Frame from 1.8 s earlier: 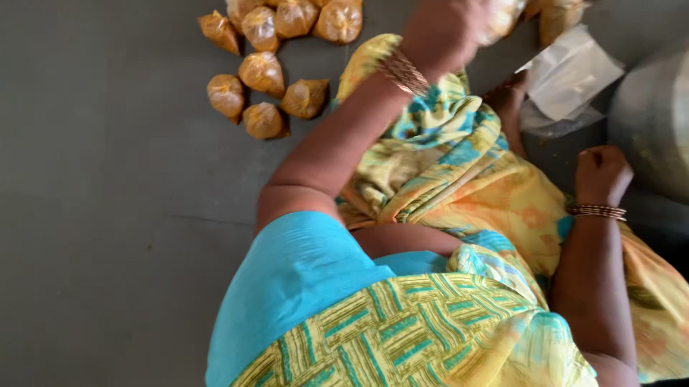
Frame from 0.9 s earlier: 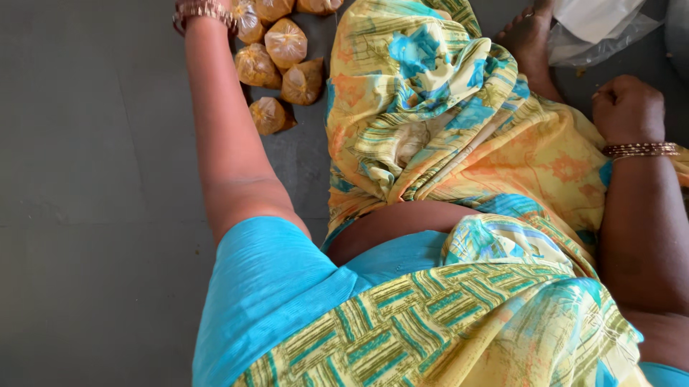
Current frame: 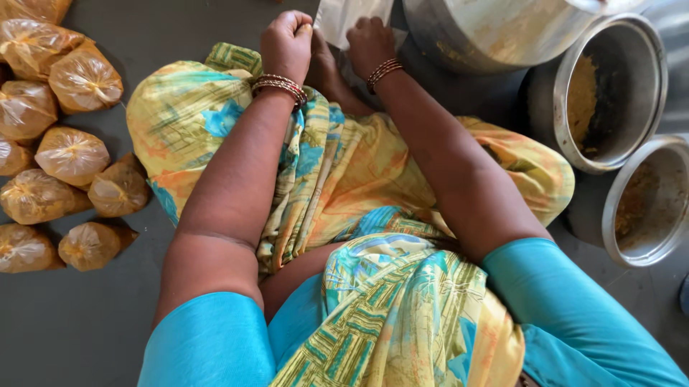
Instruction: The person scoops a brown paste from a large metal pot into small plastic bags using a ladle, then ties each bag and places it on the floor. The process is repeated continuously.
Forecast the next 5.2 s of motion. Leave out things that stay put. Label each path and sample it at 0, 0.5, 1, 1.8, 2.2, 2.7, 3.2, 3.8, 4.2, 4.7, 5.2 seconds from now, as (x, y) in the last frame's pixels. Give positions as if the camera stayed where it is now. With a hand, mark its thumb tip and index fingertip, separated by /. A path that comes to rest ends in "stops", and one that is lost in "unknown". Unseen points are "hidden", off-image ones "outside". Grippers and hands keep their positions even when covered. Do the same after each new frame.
small clear plastic bag: (394, 41) (385, 43) (411, 89) (505, 104) (567, 130) (494, 125) (460, 108) (487, 111) (469, 98) (497, 113) (488, 106)
left hand: (308, 25)/(307, 22) (304, 22)/(305, 20) (342, 64)/(334, 63) (387, 58)/(385, 45) (395, 80)/(415, 58) (367, 93)/(366, 70) (345, 56)/(342, 40) (357, 83)/(361, 71) (342, 68)/(342, 54) (333, 58)/(334, 37) (356, 87)/(368, 83)
right hand: (356, 45)/(356, 41) (359, 78)/(358, 76) (405, 70)/(407, 65) (448, 76)/(465, 57) (438, 77)/(442, 69) (417, 85)/(419, 72) (363, 120)/(383, 90) (378, 110)/(396, 73) (372, 110)/(385, 81) (419, 102)/(414, 77) (393, 89)/(392, 81)

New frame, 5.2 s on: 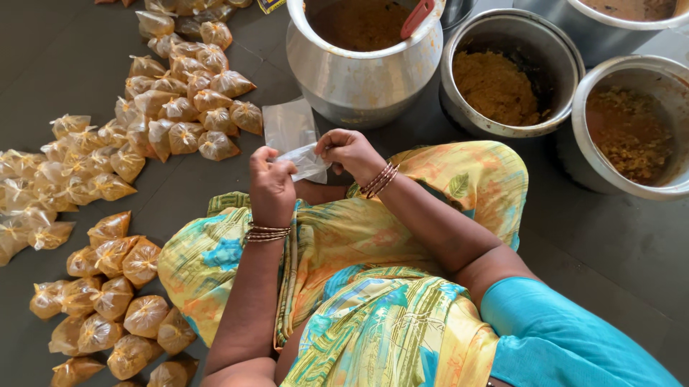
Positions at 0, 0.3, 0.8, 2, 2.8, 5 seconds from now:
small clear plastic bag: (303, 163) (305, 165) (309, 147) (320, 174) (320, 168) (304, 84)
ladle with red handle: (418, 17) (418, 17) hidden outside (399, 10) hidden
left hand: (288, 171)/(291, 165) (292, 177)/(290, 158) (298, 163)/(290, 148) (311, 177)/(308, 157) (315, 176)/(310, 158) (290, 89)/(288, 61)
right hand: (320, 155)/(317, 150) (319, 161)/(312, 151) (332, 152)/(325, 127) (404, 16)/(398, 0) (423, 20)/(423, 11) (446, 57)/(462, 58)

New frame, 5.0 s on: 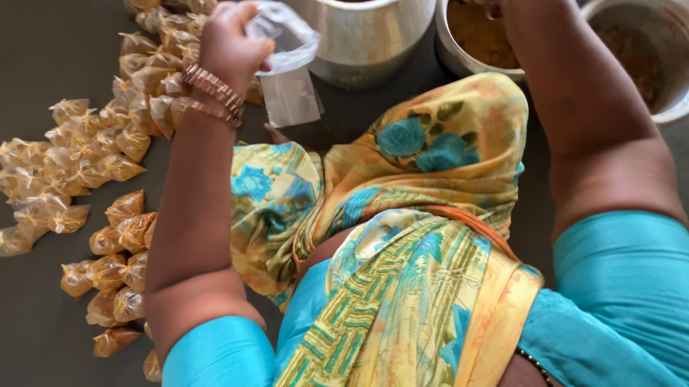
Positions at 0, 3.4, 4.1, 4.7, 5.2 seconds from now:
small clear plastic bag: (282, 38) outside outside (291, 112) (299, 140)
ladle with red handle: hidden outside (407, 4) stops
left hand: (268, 42)/(265, 14) outside outside (287, 120)/(281, 80) (272, 144)/(291, 121)
right hand: (423, 16)/(439, 18) outside outside (310, 108)/(308, 106) (319, 127)/(317, 122)

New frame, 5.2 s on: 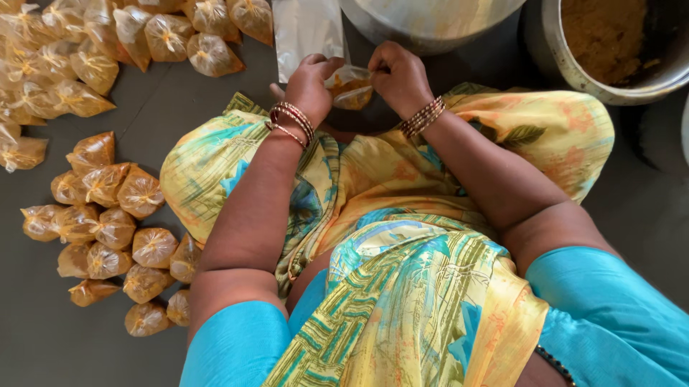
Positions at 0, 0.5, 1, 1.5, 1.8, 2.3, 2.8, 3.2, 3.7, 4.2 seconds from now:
small clear plastic bag: (349, 88) (349, 75) (351, 98) (343, 105) (344, 103) (351, 90) (347, 100) (351, 107) (353, 111) (356, 110)
left hand: (318, 90)/(344, 62) (316, 70)/(332, 22) (321, 92)/(331, 57) (336, 6)/outside (298, 78)/(303, 43) (335, 82)/(333, 84) (330, 84)/(324, 85) (339, 105)/(339, 94) (337, 106)/(337, 100) (332, 102)/(333, 102)
right hand: (375, 73)/(374, 68) (377, 49)/(375, 46) (366, 81)/(367, 70) (362, 93)/(362, 84) (363, 82)/(362, 76) (371, 73)/(371, 65) (369, 88)/(373, 85) (375, 93)/(375, 93) (372, 108)/(377, 104) (379, 95)/(380, 87)

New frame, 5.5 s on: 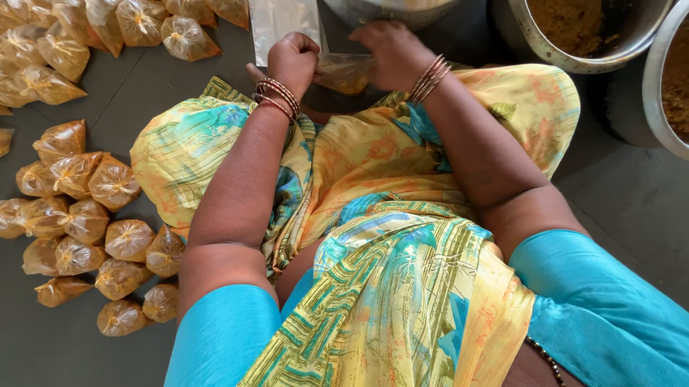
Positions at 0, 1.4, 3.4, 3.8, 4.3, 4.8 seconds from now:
small clear plastic bag: (344, 73) (340, 98) outside (354, 67) (344, 65) (340, 73)
left hand: (315, 49)/(324, 49) (327, 90)/(323, 89) outside (331, 52)/(323, 54) (322, 54)/(328, 44) (340, 50)/(334, 48)
right hand: (371, 72)/(356, 37) (363, 86)/(364, 83) outside (372, 46)/(373, 45) (362, 52)/(362, 50) (356, 58)/(355, 57)

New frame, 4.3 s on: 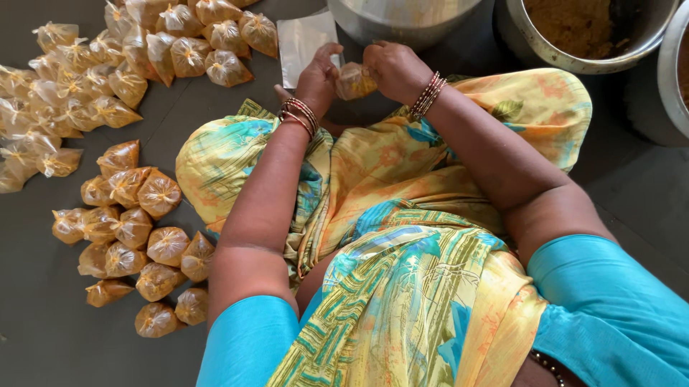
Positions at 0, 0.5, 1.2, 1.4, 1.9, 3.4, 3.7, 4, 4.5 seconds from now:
small clear plastic bag: (354, 82) (351, 89) (358, 109) (356, 102) (357, 106) (353, 82) (357, 89) (358, 95) (357, 101)
left hand: (332, 72)/(338, 61) (350, 67)/(344, 65) (354, 104)/(351, 90) (353, 103)/(348, 87) (345, 101)/(346, 82) (330, 66)/(330, 67) (332, 78)/(334, 79) (345, 93)/(346, 90) (347, 88)/(354, 79)
right hand: (371, 68)/(371, 66) (366, 73)/(366, 73) (352, 121)/(353, 104) (357, 112)/(356, 103) (355, 107)/(351, 100) (368, 83)/(367, 75) (371, 78)/(370, 75) (370, 95)/(371, 87) (360, 100)/(364, 97)

